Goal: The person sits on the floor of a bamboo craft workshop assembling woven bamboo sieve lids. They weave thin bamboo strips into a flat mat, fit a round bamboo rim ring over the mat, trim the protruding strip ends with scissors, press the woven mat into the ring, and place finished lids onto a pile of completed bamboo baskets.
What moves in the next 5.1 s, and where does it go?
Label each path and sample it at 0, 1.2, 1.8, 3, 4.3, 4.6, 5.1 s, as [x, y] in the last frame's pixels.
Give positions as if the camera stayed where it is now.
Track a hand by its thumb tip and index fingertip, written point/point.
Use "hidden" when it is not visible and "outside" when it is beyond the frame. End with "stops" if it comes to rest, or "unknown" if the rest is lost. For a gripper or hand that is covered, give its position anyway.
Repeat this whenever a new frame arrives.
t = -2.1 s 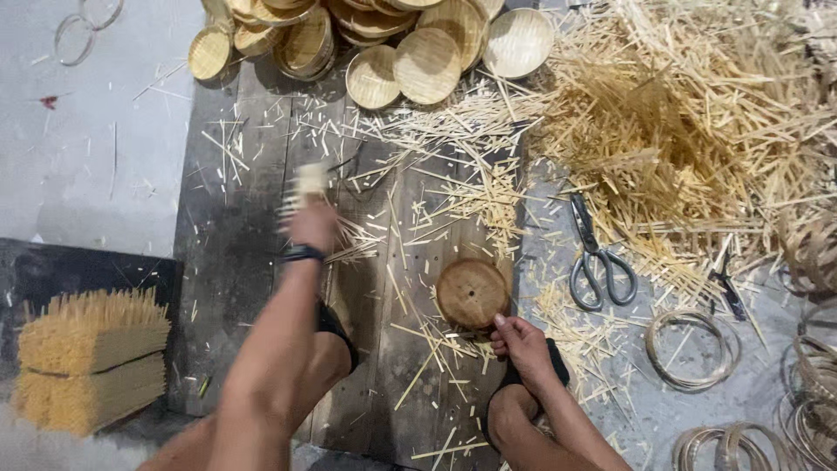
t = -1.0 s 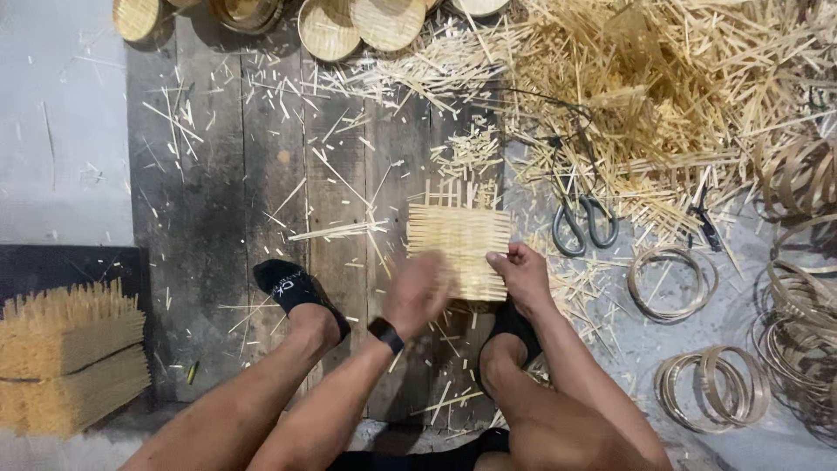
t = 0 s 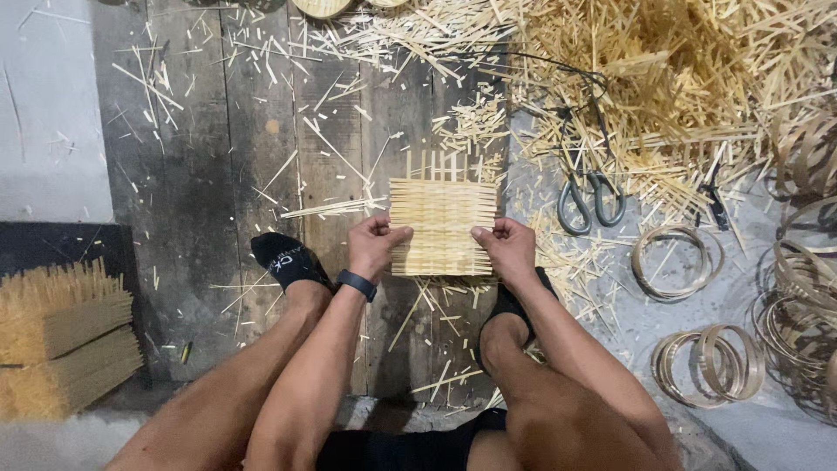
bamboo rim ring: [675, 262] [675, 262] [667, 271] [449, 251] [446, 207] [444, 210] [449, 219]
left hand: [408, 231]/[400, 221] [426, 280]/[428, 279] [462, 309]/[463, 306] [420, 183]/[445, 259] [401, 156]/[391, 187] [401, 165]/[392, 188] [409, 204]/[405, 195]
right hand: [475, 230]/[480, 232] [517, 236]/[524, 226] [621, 260]/[628, 259] [459, 281]/[458, 257] [509, 163]/[517, 211] [511, 161]/[523, 203] [485, 206]/[493, 201]

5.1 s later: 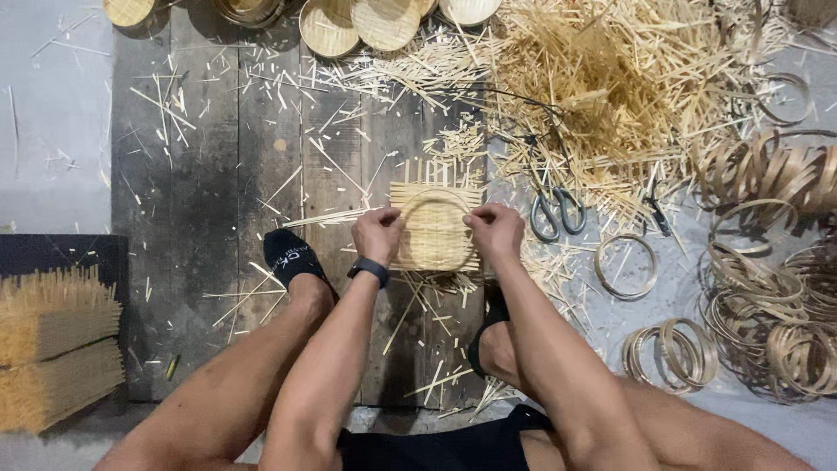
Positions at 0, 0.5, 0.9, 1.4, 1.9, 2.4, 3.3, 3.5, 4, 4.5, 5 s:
woven bamboo mat: [435, 226] [435, 226] [435, 226] [435, 226] [435, 226] [448, 232] [444, 237] [443, 237] [441, 240] [447, 224] [460, 232]
large metal scissors: [551, 198] [551, 198] [551, 198] [551, 198] [551, 198] [551, 198] [551, 198] [551, 198] [551, 198] [551, 198] [537, 219]
left hand: [400, 219]/[395, 212] [395, 228]/[391, 223] [396, 228]/[388, 221] [400, 230]/[392, 222] [400, 231]/[392, 225] [444, 207]/[442, 198] [444, 208]/[439, 209] [444, 206]/[432, 210] [440, 208]/[432, 212] [455, 248]/[470, 235] [450, 260]/[457, 217]
right hand: [467, 219]/[473, 216] [462, 232]/[469, 226] [460, 226]/[465, 222] [463, 231]/[469, 228] [463, 232]/[468, 228] [431, 268]/[426, 282] [433, 278]/[427, 292] [462, 251]/[464, 259] [466, 234]/[477, 243] [599, 207]/[609, 202] [538, 249]/[556, 226]

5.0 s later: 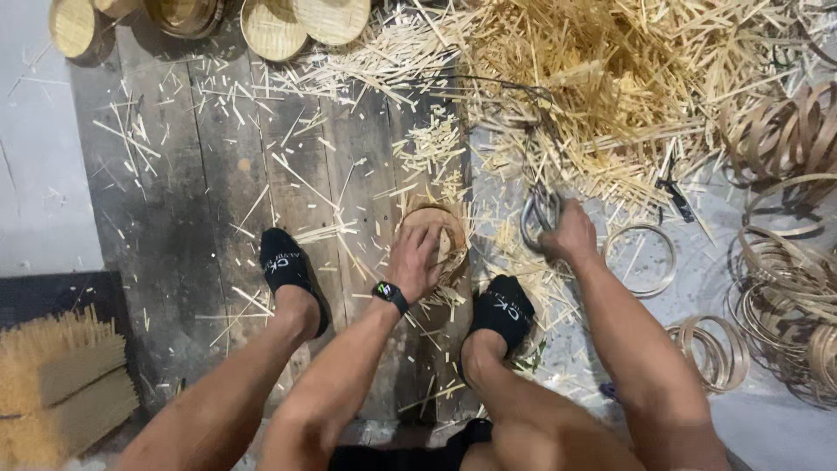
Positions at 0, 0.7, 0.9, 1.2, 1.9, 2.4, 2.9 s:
woven bamboo mat: [437, 242] [439, 244] [442, 258] [441, 261] [446, 250] [433, 219] [438, 226]
bamboo rim ring: [432, 241] [437, 237] [440, 249] [441, 252] [442, 246] [432, 219] [437, 224]
large metal scissors: [540, 204] [557, 237] [557, 237] [557, 237] [553, 237] [545, 292] [512, 244]
left hand: [440, 263]/[440, 218] [424, 216]/[406, 197] [435, 232]/[431, 215] [435, 230]/[433, 216] [452, 274]/[441, 226] [445, 245]/[437, 201] [453, 252]/[444, 207]
right hand: [545, 235]/[565, 207] [477, 239]/[483, 227] [463, 239]/[469, 231] [462, 240]/[471, 234] [557, 264]/[579, 245] [536, 305]/[559, 302] [528, 258]/[546, 249]

